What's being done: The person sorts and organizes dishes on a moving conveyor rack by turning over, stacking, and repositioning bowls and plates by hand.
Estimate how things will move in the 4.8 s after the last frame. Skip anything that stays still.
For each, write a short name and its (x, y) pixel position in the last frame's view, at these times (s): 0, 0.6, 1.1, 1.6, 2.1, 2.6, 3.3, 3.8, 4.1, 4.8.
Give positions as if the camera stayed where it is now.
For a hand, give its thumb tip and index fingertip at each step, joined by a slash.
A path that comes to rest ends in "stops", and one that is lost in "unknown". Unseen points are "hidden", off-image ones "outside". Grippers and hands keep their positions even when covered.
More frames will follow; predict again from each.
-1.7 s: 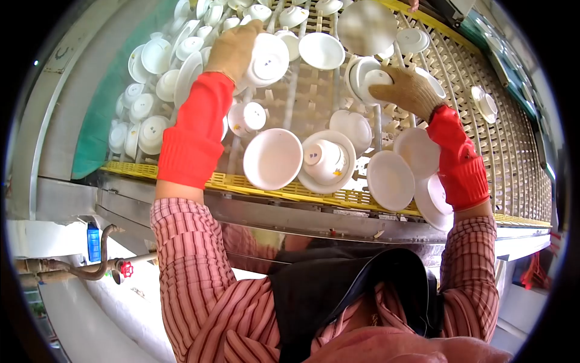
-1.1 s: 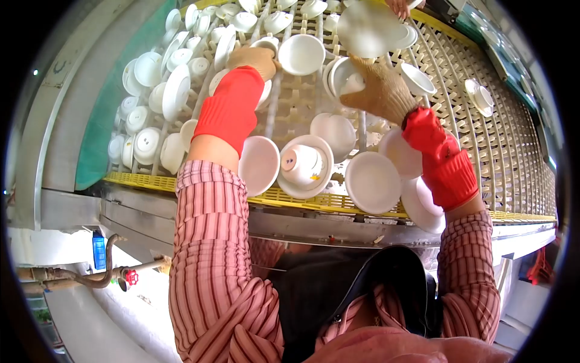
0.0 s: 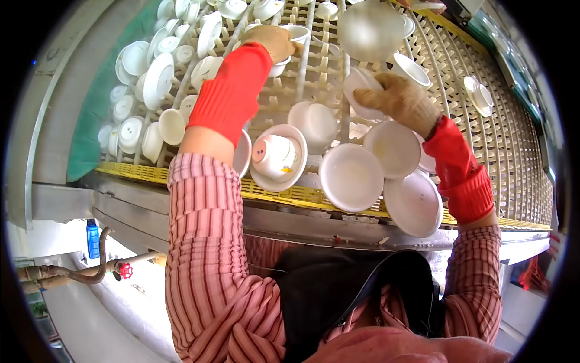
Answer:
small white bowl: (295, 36) (291, 46) (226, 74) stops
white rimmed bowl: (362, 92) (354, 45) (331, 68) hidden hidden hidden hidden hidden hidden hidden
deep white bowl: (313, 125) (313, 125) (313, 125) (313, 125) (313, 125) (318, 100) (328, 47) (312, 75) (312, 75) hidden
shallow white bowl: (240, 154) (240, 154) (240, 154) (240, 154) (240, 154) (240, 154) (240, 154) (232, 147) (322, 171) (360, 142)
white cup with yellow flower: (273, 155) (273, 155) (273, 155) (273, 155) (273, 155) (273, 155) (273, 155) (277, 159) (355, 171) hidden
white saucer: (279, 159) (279, 159) (279, 159) (279, 159) (279, 159) (279, 159) (279, 159) (274, 175) (351, 188) hidden
left hand: (300, 47)/(289, 43) (298, 50)/(295, 33) (278, 68)/(280, 59) (180, 118)/(176, 100) (166, 116)/(165, 106) (202, 100)/(186, 94) (225, 95)/(209, 93) (238, 150)/(236, 137) (336, 162)/(335, 148) (391, 97)/(378, 83)
right hand: (355, 91)/(366, 91) (380, 62)/(381, 48) (371, 99)/(374, 90) (397, 60)/(399, 45) (249, 101)/(253, 68) (283, 132)/(280, 121) (334, 67)/(336, 48) (300, 187)/(264, 136) (381, 200)/(352, 149) (489, 136)/(485, 122)

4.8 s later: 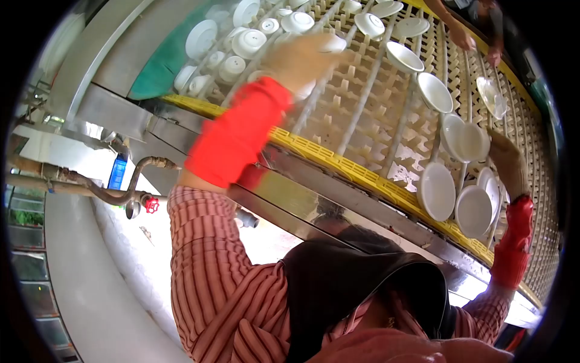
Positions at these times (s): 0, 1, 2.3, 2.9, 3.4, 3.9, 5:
wide white bowl: (437, 191) (437, 191) (437, 191) (423, 158) (326, 89) hidden hidden
stained white bowl: hidden (473, 150) (473, 150) (466, 151) (474, 136) stops
small white dish: (435, 93) (402, 81) (381, 43) (381, 43) (381, 43) hidden hidden
small white bowl: hidden (444, 98) (457, 100) (405, 66) (405, 66) (417, 74) (442, 85)
left hand: (342, 64)/(342, 57) (372, 30)/(353, 29) (388, 125)/(394, 100) (439, 156)/(440, 145) (372, 58)/(355, 55) (421, 82)/(399, 68) (425, 124)/(429, 90)
right hand: (487, 146)/(486, 132) (401, 99)/(401, 95) (446, 100)/(448, 87) (454, 148)/(463, 106) (478, 80)/(479, 80) (491, 180)/(508, 149) (505, 176)/(510, 153)

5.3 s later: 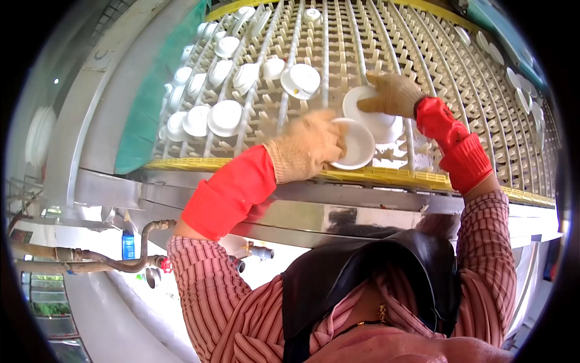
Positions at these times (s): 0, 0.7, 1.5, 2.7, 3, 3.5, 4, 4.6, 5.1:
large white plate: (372, 115) (370, 122) (331, 102) stops
round white bowl: (350, 143) (256, 125) (260, 122) hidden hidden hidden hidden hidden hidden
small white cup: hidden hidden hidden (548, 126) (545, 124) (539, 120) (505, 98) (517, 96) (501, 89)
white bowl with yellow mark: hidden hidden hidden (522, 82) (522, 82) (522, 82) (522, 82) (522, 82) (536, 107)
left hand: (328, 163)/(342, 153) (273, 97)/(259, 97) (271, 80)/(258, 77) (527, 168)/(519, 155) (537, 157)/(532, 139) (544, 146)/(539, 123) (533, 145)/(528, 137) (524, 119)/(517, 104) (506, 99)/(495, 95)
right hand: (359, 108)/(371, 87) (357, 105)/(362, 80) (490, 110)/(485, 110) (551, 144)/(551, 142) (540, 125)/(541, 116) (534, 122)/(534, 107) (499, 83)/(495, 82) (520, 91)/(517, 94) (535, 101)/(527, 92)

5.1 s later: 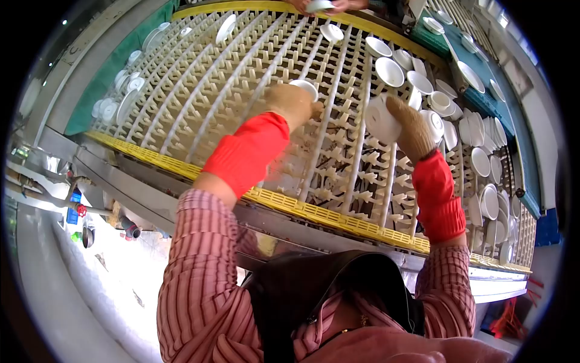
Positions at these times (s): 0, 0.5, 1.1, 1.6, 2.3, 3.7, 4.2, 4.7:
small white cup: (304, 91) (212, 143) (214, 145) stops
white bowl with yellow mark: (382, 118) (288, 96) stops
white footed bowl: (389, 72) (389, 72) (389, 72) (364, 67) (314, 102) stops
white plate: hidden (472, 122) (472, 122) (472, 122) (458, 114) (378, 141) (250, 122) (263, 133)
shallow white dish: hidden hidden hidden hidden hidden (433, 126) (431, 114) (396, 144)
left hand: (319, 106)/(304, 101) (211, 114)/(213, 141) (247, 123)/(234, 121) (276, 128)/(262, 121) (312, 149)/(307, 132) (341, 145)/(341, 137) (245, 124)/(226, 124) (341, 136)/(333, 112)
right hand: (381, 108)/(383, 100) (351, 105)/(355, 107) (409, 96)/(424, 87) (360, 57)/(379, 38) (437, 117)/(450, 109) (425, 123)/(431, 100) (414, 98)/(416, 73) (463, 128)/(475, 117)

